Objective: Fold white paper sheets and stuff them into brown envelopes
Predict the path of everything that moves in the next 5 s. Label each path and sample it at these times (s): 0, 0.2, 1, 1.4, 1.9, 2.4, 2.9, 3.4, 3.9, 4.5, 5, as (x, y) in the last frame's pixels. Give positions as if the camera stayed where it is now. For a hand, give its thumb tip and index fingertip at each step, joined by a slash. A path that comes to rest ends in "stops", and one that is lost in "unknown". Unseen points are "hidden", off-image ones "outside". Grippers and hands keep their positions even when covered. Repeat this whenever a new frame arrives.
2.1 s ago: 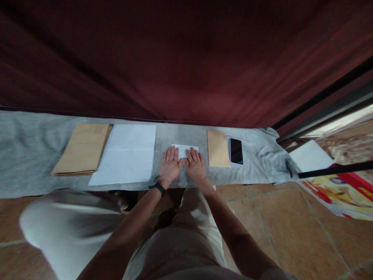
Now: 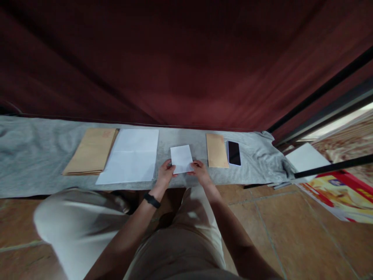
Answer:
folded white paper: (182, 159) (182, 159) (181, 160) (181, 159) (181, 160) (181, 160) (188, 153) (183, 162) stops
left hand: (175, 166)/(173, 160) (175, 166)/(173, 161) (175, 167)/(173, 161) (183, 161)/(180, 154) (178, 162)/(173, 152) (178, 165)/(174, 156) (176, 157)/(175, 153) (172, 162)/(170, 155) (172, 162)/(172, 156) (182, 166)/(179, 155) (180, 168)/(176, 157)
right hand: (190, 163)/(191, 164) (190, 163)/(190, 164) (181, 167)/(180, 159) (182, 168)/(180, 159) (184, 169)/(187, 159) (188, 170)/(189, 160) (192, 164)/(188, 158) (194, 163)/(194, 157) (180, 167)/(181, 159) (186, 168)/(188, 158) (192, 168)/(196, 158)

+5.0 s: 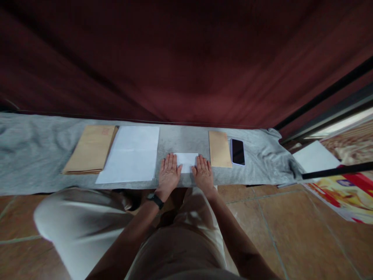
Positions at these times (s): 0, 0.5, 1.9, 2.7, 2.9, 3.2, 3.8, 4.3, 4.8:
folded white paper: (186, 163) (184, 164) (185, 163) (186, 158) (187, 154) (190, 152) stops
left hand: (181, 168)/(177, 156) (188, 182)/(187, 167) (186, 184)/(185, 169) (181, 178)/(180, 163) (179, 173)/(180, 159) (175, 170)/(183, 158) (175, 171)/(187, 159) (175, 170)/(187, 158) (182, 162)/(179, 151)
right hand: (193, 168)/(197, 157) (194, 168)/(197, 158) (195, 163)/(195, 154) (199, 158)/(199, 158) (199, 161)/(200, 161) (198, 163)/(200, 164) stops

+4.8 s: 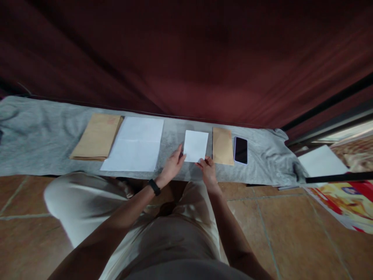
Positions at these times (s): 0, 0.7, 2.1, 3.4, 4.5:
folded white paper: (195, 146) (189, 153) stops
left hand: (184, 156)/(182, 145) (181, 158)/(181, 149) (180, 158)/(179, 149) (189, 160)/(190, 149) (191, 161)/(191, 151)
right hand: (201, 159)/(203, 160) (194, 159)/(193, 151) (192, 152)/(194, 144) (192, 155)/(192, 146) (197, 144)/(195, 142)

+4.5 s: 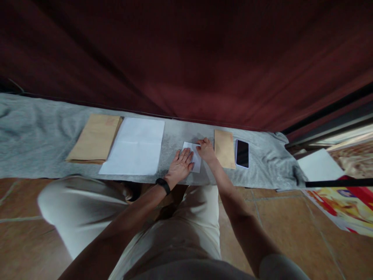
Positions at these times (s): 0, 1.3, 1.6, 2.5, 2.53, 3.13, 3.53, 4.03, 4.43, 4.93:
brown envelope: (96, 138) (96, 138) (96, 138) (92, 138) (91, 138) (89, 137) (112, 145) (140, 153) (137, 151) (137, 151)
left hand: (193, 164)/(192, 154) (186, 171)/(187, 159) (181, 173)/(180, 160) unknown
right hand: (198, 147)/(196, 144) (189, 163)/(188, 154) (187, 164)/(190, 154) (188, 165)/(192, 154) (188, 165)/(192, 154) (188, 164)/(192, 154) (188, 164)/(192, 154) (188, 164)/(192, 154) (188, 164)/(192, 154) (191, 164)/(192, 154)

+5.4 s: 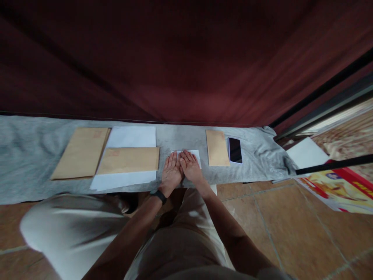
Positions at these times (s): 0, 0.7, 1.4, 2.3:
left hand: (181, 166)/(180, 155) (180, 168)/(175, 156) (160, 173)/(148, 157) (153, 175)/(140, 157)
right hand: (182, 161)/(181, 154) (192, 165)/(196, 155) (189, 165)/(188, 156) (158, 163)/(156, 163)

